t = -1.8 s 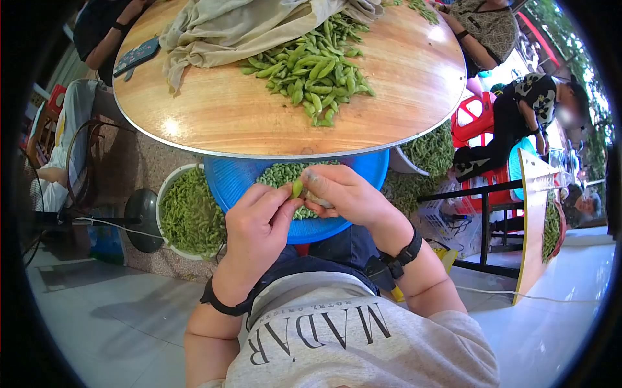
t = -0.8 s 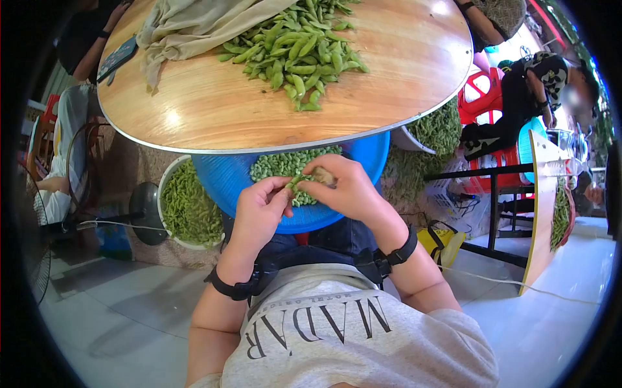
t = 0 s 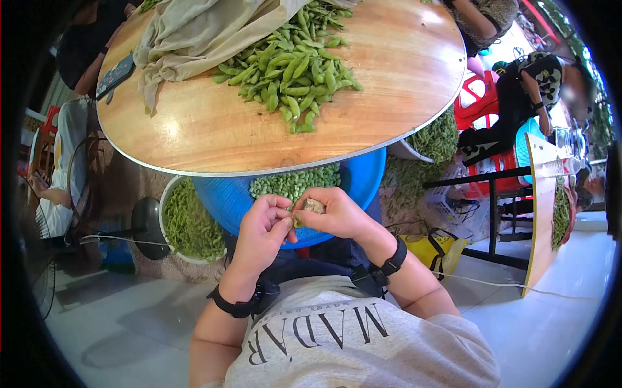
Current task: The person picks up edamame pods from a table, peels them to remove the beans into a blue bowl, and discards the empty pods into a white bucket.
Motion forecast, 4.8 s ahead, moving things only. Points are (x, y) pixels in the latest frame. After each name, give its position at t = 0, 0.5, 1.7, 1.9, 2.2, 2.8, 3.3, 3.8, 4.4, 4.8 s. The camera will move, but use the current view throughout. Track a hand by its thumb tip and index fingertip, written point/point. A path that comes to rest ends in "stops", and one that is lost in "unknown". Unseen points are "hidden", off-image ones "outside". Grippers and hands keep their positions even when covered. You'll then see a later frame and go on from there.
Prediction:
green edamame pod: (305, 128) (308, 129) (300, 196) (287, 206) (284, 211) (278, 221) (288, 217) hidden hidden hidden
green edamame pod: hidden hidden (306, 118) (306, 118) (306, 118) (306, 118) (306, 118) (306, 118) (309, 143) (294, 196)
left hand: (292, 218)/(288, 203) (177, 229)/(174, 218) (290, 202)/(291, 192) (292, 217)/(291, 209) (292, 205)/(296, 210) (274, 214)/(275, 223) (286, 217)/(287, 221) (201, 212)/(200, 208) (287, 170)/(292, 158) (293, 208)/(288, 194)
right hand: (297, 218)/(297, 214) (318, 135)/(324, 126) (308, 182)/(297, 205) (300, 201)/(292, 210) (304, 205)/(309, 216) (288, 227)/(292, 212) (295, 218)/(293, 207) (319, 154)/(316, 140) (320, 132)/(313, 132) (308, 175)/(302, 202)

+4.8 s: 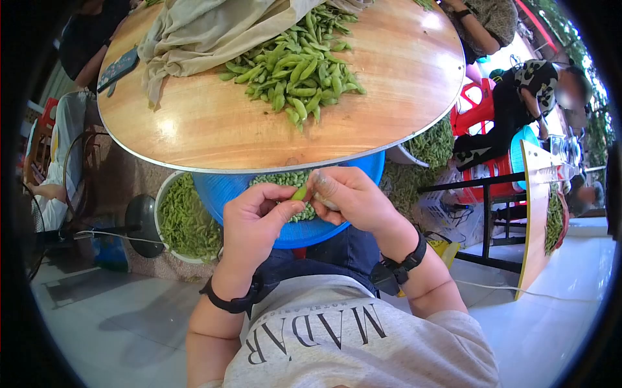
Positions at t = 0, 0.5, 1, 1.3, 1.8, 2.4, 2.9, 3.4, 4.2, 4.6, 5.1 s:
green edamame pod: (299, 194) (290, 203) (284, 201) (284, 206) (220, 211) hidden hidden hidden hidden hidden hidden
green edamame pod: hidden hidden hidden hidden hidden (277, 147) (271, 188) (272, 206) (274, 202) (268, 224) (249, 223)
left hand: (299, 205)/(294, 191) (286, 210)/(282, 205) (272, 200)/(277, 204) (276, 201)/(279, 208) (217, 211)/(216, 209) (273, 172)/(275, 151) (275, 200)/(272, 183) (273, 216)/(273, 200) (263, 203)/(270, 213) (263, 223)/(269, 222) (250, 216)/(252, 223)
right hand: (316, 174)/(307, 200) (297, 187)/(298, 209) (289, 201)/(293, 213) (288, 210)/(298, 197) (314, 203)/(309, 184) (303, 139)/(300, 139) (292, 169)/(287, 193) (273, 194)/(279, 211) (285, 199)/(287, 202) (275, 217)/(274, 211) (252, 223)/(255, 213)

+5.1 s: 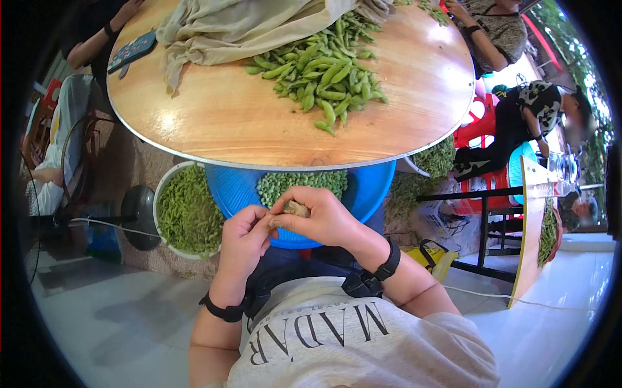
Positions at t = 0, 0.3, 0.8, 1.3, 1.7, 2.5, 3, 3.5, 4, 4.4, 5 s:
green edamame pod: (271, 221) (251, 214) hidden hidden hidden hidden hidden hidden hidden hidden hidden
green edamame pod: (324, 126) (324, 126) (312, 120) (289, 192) (296, 210) (287, 207) (279, 209) (266, 215) hidden hidden hidden
green edamame pod: (328, 112) (328, 112) (328, 112) (328, 112) (328, 112) (328, 112) (328, 112) (328, 112) (317, 115) (281, 199) (293, 211)
left hand: (272, 214)/(273, 221) (242, 218)/(244, 218) (220, 208)/(225, 201) (290, 202)/(291, 188) (294, 219)/(291, 208) (281, 206)/(281, 202) (269, 200)/(276, 206) (256, 211)/(257, 205) (180, 214)/(174, 203) (267, 206)/(272, 195) (289, 225)/(288, 217)
right hand: (277, 221)/(279, 211) (278, 207)/(278, 195) (319, 120)/(317, 114) (321, 168)/(311, 188) (302, 193)/(300, 215) (288, 197)/(295, 213) (285, 207)/(290, 205) (279, 210)/(281, 195) (323, 123)/(330, 114) (302, 198)/(289, 189) (303, 197)/(302, 224)

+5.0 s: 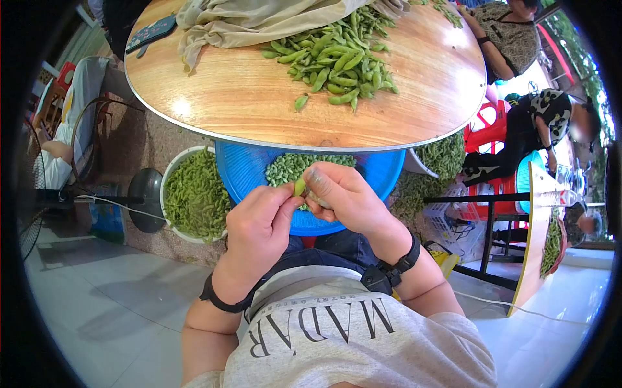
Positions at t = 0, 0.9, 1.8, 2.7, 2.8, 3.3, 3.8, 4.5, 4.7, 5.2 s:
green edamame pod: (299, 186) (287, 191) (291, 184) (280, 199) (281, 198) (259, 177) hidden hidden hidden hidden
short green edamame pod: (301, 101) (301, 101) (301, 101) (301, 101) (301, 101) (301, 101) (298, 106) (278, 180) (285, 180) (281, 189)
left hand: (294, 199)/(293, 189) (283, 184)/(291, 186) (287, 196)/(286, 196) (280, 198)/(280, 204) (279, 192)/(281, 200) (251, 178)/(254, 183) (194, 197)/(192, 194) (276, 190)/(278, 178) (281, 192)/(278, 178) (276, 197)/(275, 186)
right hand: (309, 170)/(307, 198) (295, 184)/(299, 191) (295, 187)/(297, 185) (281, 204)/(284, 194) (281, 202)/(284, 192) (286, 178)/(288, 168) (296, 107)/(304, 100) (312, 163)/(308, 169) (295, 175)/(292, 186) (281, 175)/(282, 195)

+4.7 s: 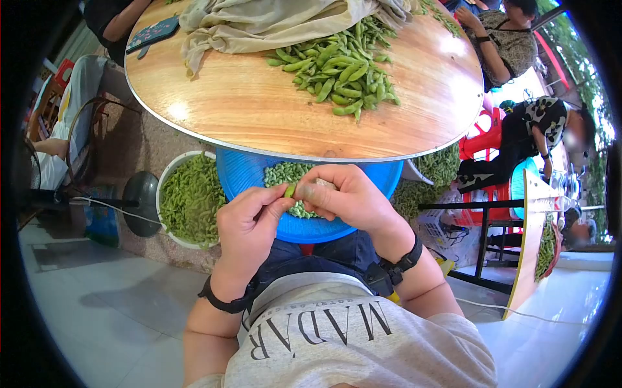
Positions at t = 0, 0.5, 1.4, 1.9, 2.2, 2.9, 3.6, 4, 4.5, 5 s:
green edamame pod: (347, 109) (347, 109) (338, 107) (307, 148) (308, 170) (300, 189) (296, 199) (287, 201) (291, 194) (278, 195)
left hand: (287, 203)/(285, 188) (282, 207)/(281, 196) (183, 203)/(174, 191) (306, 163)/(301, 146) (303, 186)/(303, 172) (289, 194)/(299, 192) (287, 201)/(293, 205) (280, 205)/(285, 198) (284, 196)/(286, 190) (277, 208)/(281, 186)
right hand: (303, 187)/(298, 197) (289, 187)/(289, 205) (341, 111)/(345, 105) (323, 130)/(314, 139) (328, 148)/(316, 183) (307, 183)/(309, 200) (296, 208)/(296, 198) (301, 196)/(297, 186) (296, 196)/(302, 189) (287, 201)/(289, 195)

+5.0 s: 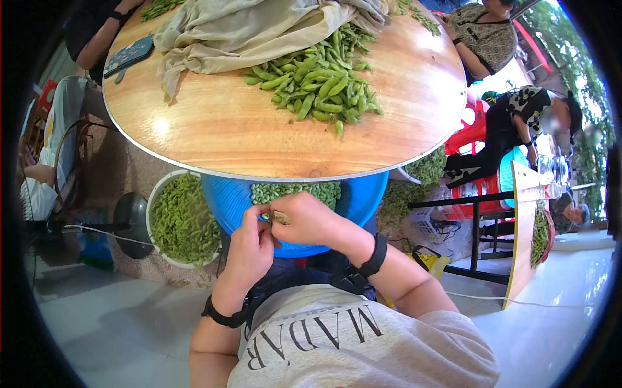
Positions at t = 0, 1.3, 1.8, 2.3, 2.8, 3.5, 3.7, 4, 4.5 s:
green edamame pod: (339, 127) (290, 191) (295, 208) (286, 213) (281, 217) (273, 232) (252, 214) hidden hidden
green edamame pod: hidden (331, 124) (331, 124) (331, 124) (331, 124) (331, 124) (331, 124) (342, 131) (292, 201)
left hand: (267, 230)/(268, 209) (301, 213)/(295, 196) (302, 229)/(296, 212) (281, 225)/(288, 223) (277, 228)/(284, 228) (273, 223)/(275, 228) (245, 218)/(248, 219) (170, 234)/(164, 224) (290, 211)/(292, 195)
right hand: (276, 222)/(277, 216) (330, 185)/(315, 191) (307, 201)/(307, 227) (290, 216)/(297, 227) (292, 220)/(294, 204) (282, 231)/(279, 218) (286, 220)/(286, 206) (343, 137)/(354, 136) (307, 206)/(305, 210)

